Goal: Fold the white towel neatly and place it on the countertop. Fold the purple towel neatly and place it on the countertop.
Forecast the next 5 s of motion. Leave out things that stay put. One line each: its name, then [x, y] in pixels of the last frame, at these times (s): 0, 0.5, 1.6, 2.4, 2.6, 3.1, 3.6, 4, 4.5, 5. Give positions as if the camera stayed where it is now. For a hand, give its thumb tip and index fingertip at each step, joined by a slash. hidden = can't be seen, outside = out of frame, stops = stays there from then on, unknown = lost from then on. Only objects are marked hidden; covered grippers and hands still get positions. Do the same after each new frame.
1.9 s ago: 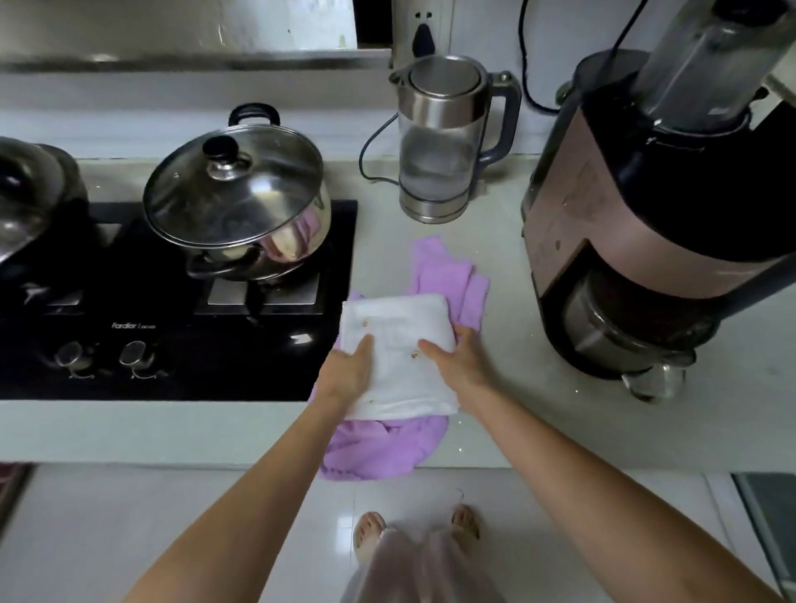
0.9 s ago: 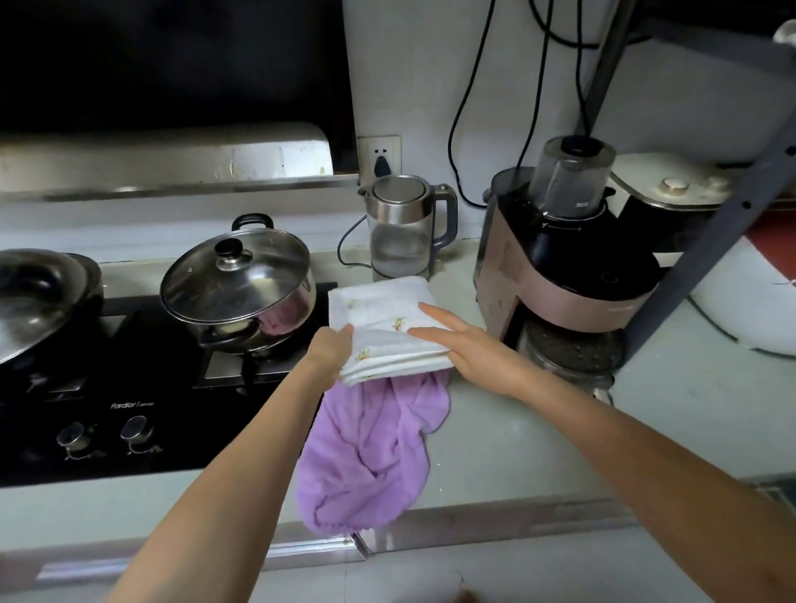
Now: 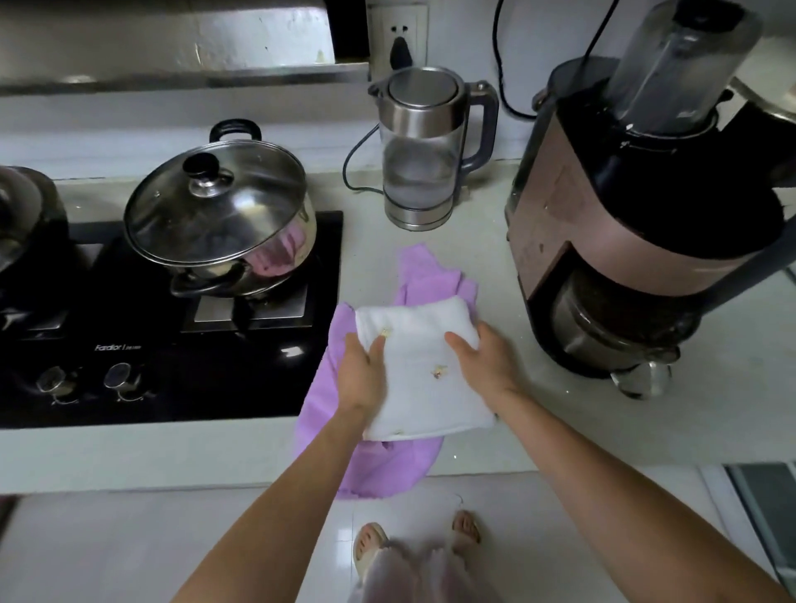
white towel: [418, 368] [460, 366] [444, 340] [455, 338] [463, 358] [463, 358] [463, 358] [463, 358] hidden hidden
purple towel: [383, 454] [383, 454] [357, 357] [274, 494] outside hidden hidden hidden hidden hidden
left hand: [379, 336]/[372, 349] [400, 354]/[395, 339] [290, 321]/[282, 337] [246, 367]/[229, 384] [114, 393]/[139, 384] [70, 553]/[60, 559] outside unknown
right hand: [449, 335]/[460, 339] [491, 344]/[508, 325] [482, 340]/[476, 301] [396, 343]/[402, 314] [360, 351]/[360, 334] outside outside unknown

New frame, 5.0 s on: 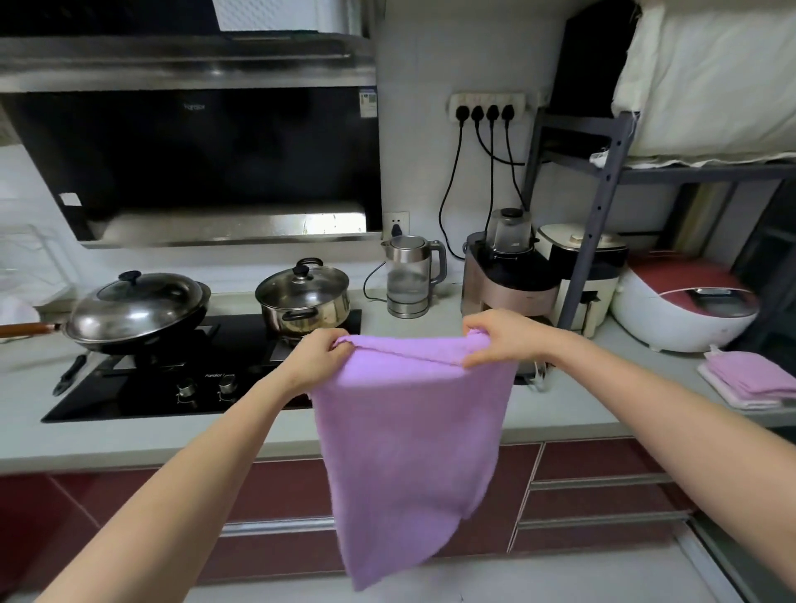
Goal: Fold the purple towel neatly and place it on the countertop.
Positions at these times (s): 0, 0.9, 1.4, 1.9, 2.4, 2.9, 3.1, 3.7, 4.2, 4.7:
purple towel: [410, 448] [400, 391] [422, 325] [431, 341] [430, 363] [430, 373] [430, 371] [434, 365] [427, 354] [425, 350]
left hand: [352, 344]/[344, 359] [335, 337]/[333, 336] [401, 245]/[376, 260] [388, 276]/[380, 279] [385, 375]/[387, 376] [375, 422]/[391, 424] [377, 417]/[394, 416] [410, 393]/[409, 391] [405, 377]/[406, 380] [391, 383]/[400, 367]
right hand: [465, 361]/[483, 349] [459, 336]/[462, 340] [438, 240]/[447, 250] [445, 253]/[445, 259] [491, 352]/[481, 349] [441, 450]/[429, 434] [427, 426]/[423, 428] [419, 396]/[421, 393] [418, 384]/[417, 378] [409, 374]/[406, 372]

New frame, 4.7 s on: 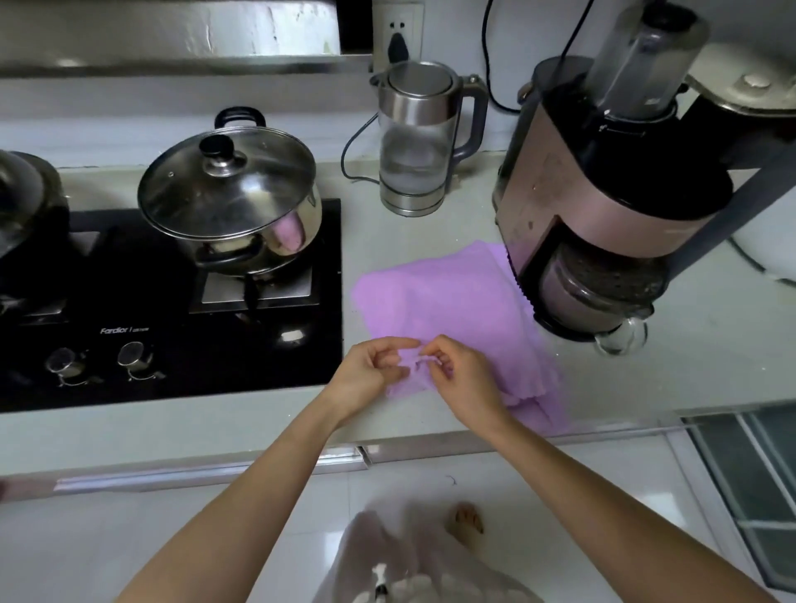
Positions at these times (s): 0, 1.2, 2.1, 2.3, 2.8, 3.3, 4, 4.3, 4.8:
purple towel: [460, 320] [465, 327] [466, 211] [453, 173] [407, 183] [474, 305] outside outside outside
left hand: [402, 375]/[418, 351] [417, 378]/[421, 358] [449, 86]/[465, 96] outside outside [253, 220]/[305, 170] outside/[373, 561] outside outside
right hand: [432, 361]/[427, 359] [419, 370]/[435, 373] [512, 190]/[510, 210] [526, 160]/[534, 181] [535, 154]/[530, 176] [658, 188]/[643, 205] [634, 530]/[628, 559] outside outside

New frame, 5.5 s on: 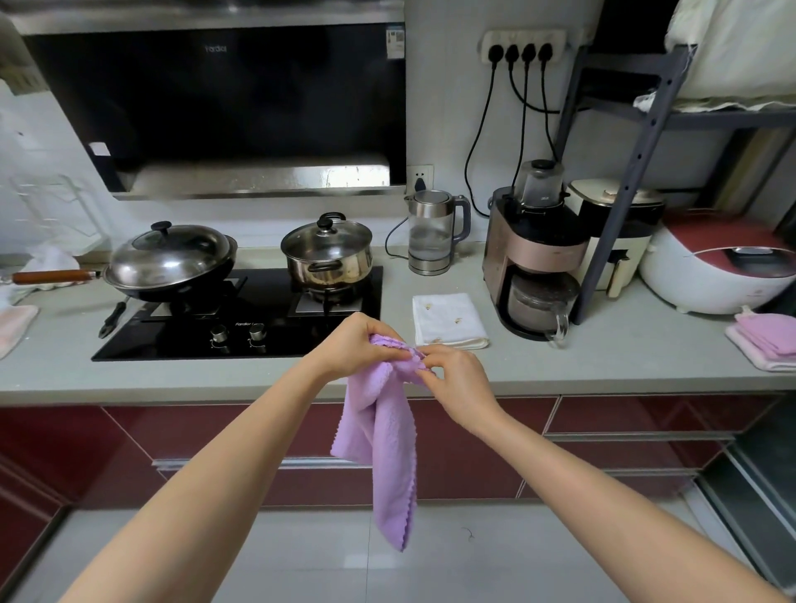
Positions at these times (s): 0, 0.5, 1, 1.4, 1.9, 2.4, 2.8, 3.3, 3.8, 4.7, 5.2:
purple towel: [383, 425] [389, 420] [407, 435] [415, 400] [469, 379] [455, 333] [432, 303] [434, 312] [441, 329] [436, 338] [431, 286]
left hand: [410, 357]/[409, 354] [398, 366]/[402, 361] [364, 411]/[355, 392] [324, 373]/[323, 369] [367, 340]/[363, 335] [380, 291]/[385, 286] [369, 248]/[379, 241] [387, 279]/[393, 282] [403, 353]/[408, 349] [388, 383]/[395, 372] [377, 281]/[381, 283]
right hand: [416, 367]/[415, 373] [426, 366]/[431, 375] [483, 364]/[469, 366] [514, 335]/[502, 337] [528, 320]/[543, 323] [510, 279]/[512, 284] [486, 243]/[484, 245] [482, 275]/[478, 270] [495, 358]/[481, 338] [494, 356]/[490, 365] [491, 281]/[488, 278]

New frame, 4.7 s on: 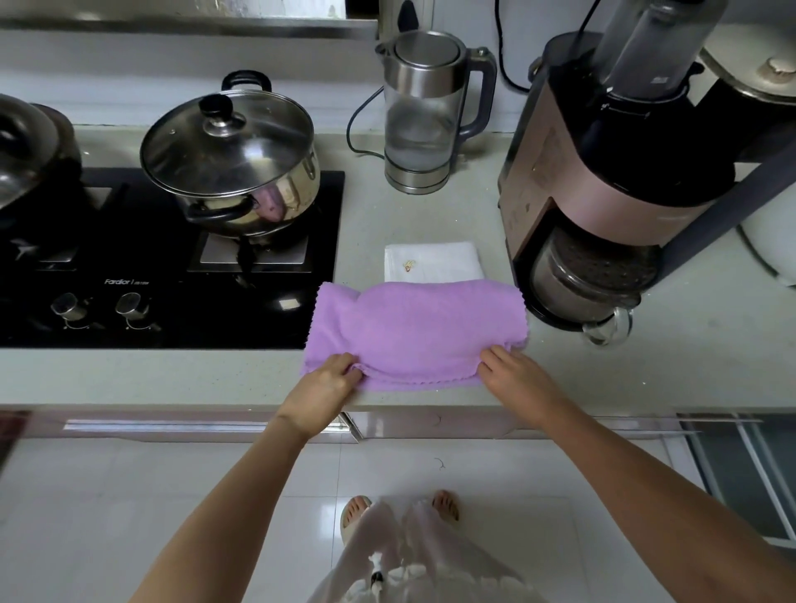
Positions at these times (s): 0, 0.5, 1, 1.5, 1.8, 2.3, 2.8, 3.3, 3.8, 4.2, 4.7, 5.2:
purple towel: [417, 332] [412, 268] [390, 244] [396, 203] [394, 300] [407, 305] [405, 298] [400, 301] [396, 301] [395, 299] [415, 287] [454, 293]
left hand: [340, 401]/[351, 384] [310, 256]/[320, 256] [280, 208]/[287, 202] [278, 212]/[308, 194] [308, 347]/[318, 351] [399, 263]/[393, 243] [416, 277]/[399, 245] [314, 271]/[296, 289] [310, 280]/[304, 300] [294, 283]/[290, 298] [351, 248]/[342, 253] [469, 279]/[444, 247]
right hand: [504, 376]/[495, 380] [522, 263]/[518, 257] [510, 210]/[510, 212] [513, 200]/[494, 197] [522, 353]/[497, 340] [475, 239]/[483, 233] [491, 240]/[479, 234] [383, 281]/[387, 267] [380, 284]/[387, 267] [385, 302]/[384, 276] [401, 338]/[401, 318] [467, 226]/[461, 242]

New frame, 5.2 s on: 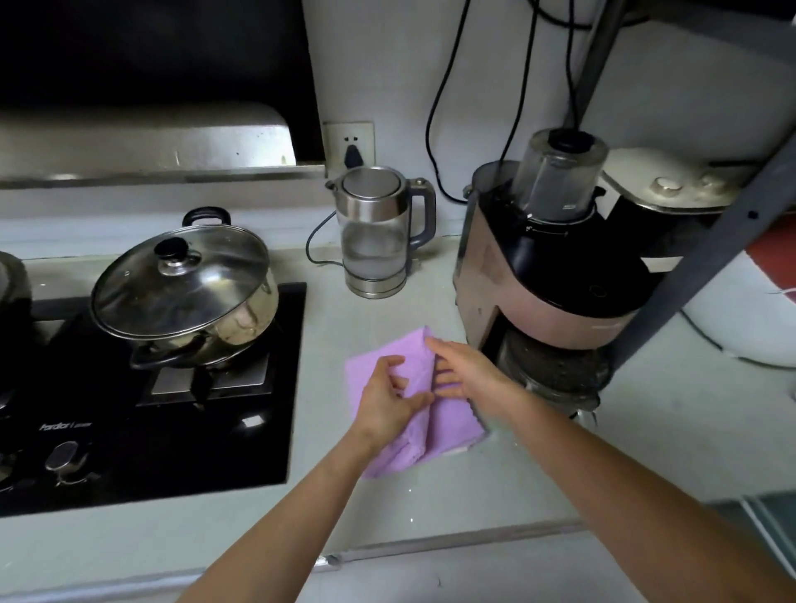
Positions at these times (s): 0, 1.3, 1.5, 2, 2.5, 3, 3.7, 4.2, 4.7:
purple towel: [417, 410] [403, 403] [391, 397] [396, 368] [400, 357] [395, 401] [382, 400] [363, 363] [375, 345]
left hand: [430, 395]/[403, 361] [396, 367]/[389, 356] [394, 362]/[384, 338] [331, 366]/[340, 343] [345, 381]/[316, 384] [336, 368]/[332, 348] [352, 394]/[345, 380] [329, 398]/[328, 350] [323, 363]/[347, 335]
right hand: [421, 341]/[418, 356] [405, 358]/[410, 335] [398, 363]/[396, 316] [423, 308]/[426, 303] [431, 307]/[427, 307] [419, 324]/[433, 344] [398, 389]/[405, 399] [398, 332]/[399, 338] [407, 315]/[406, 349]

